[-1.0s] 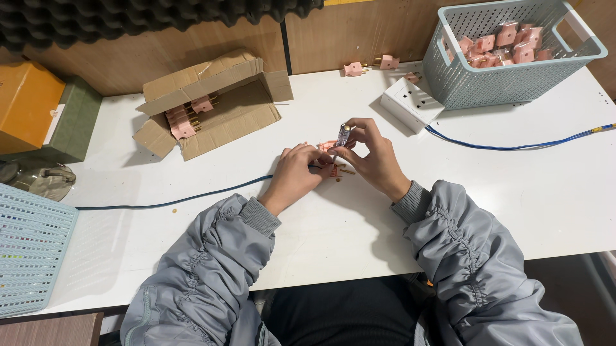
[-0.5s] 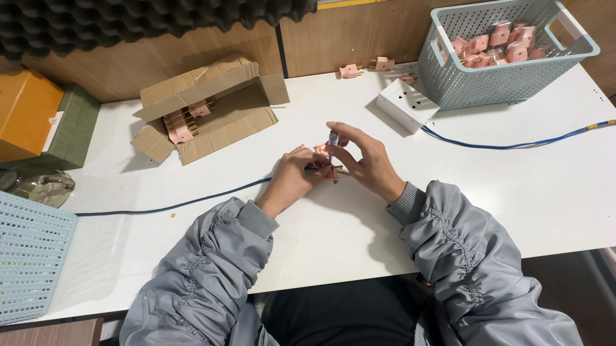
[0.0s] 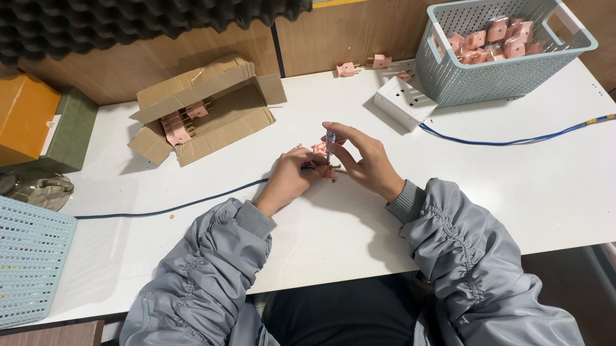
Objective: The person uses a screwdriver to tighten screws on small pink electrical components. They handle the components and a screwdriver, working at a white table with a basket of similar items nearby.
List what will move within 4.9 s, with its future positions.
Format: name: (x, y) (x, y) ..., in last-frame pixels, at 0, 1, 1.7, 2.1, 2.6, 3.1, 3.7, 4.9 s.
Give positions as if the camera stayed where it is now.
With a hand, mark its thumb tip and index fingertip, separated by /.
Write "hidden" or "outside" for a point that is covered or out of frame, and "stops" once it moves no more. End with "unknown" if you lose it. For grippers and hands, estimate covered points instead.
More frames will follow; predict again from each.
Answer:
clear-handled screwdriver: (330, 143) (337, 138) (339, 136) (340, 135) (337, 141) (334, 144) stops
right hand: (331, 149)/(326, 126) (340, 141)/(336, 116) (338, 138)/(342, 113) (337, 141)/(346, 115) (338, 145)/(331, 116) (335, 142)/(326, 120) (330, 148)/(327, 125) (330, 148)/(325, 130)

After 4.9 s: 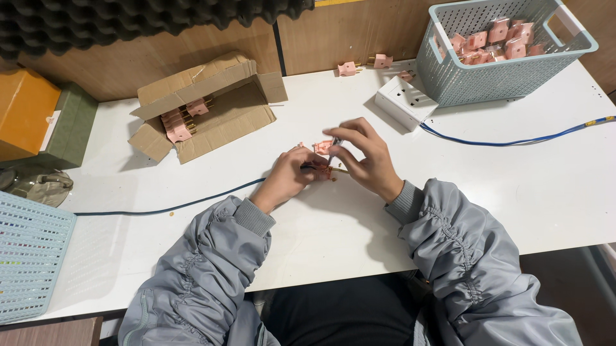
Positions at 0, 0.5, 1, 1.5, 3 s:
right hand: (331, 146)/(326, 129) (333, 145)/(330, 127) (341, 137)/(327, 127) (329, 148)/(324, 132) (334, 141)/(329, 125)

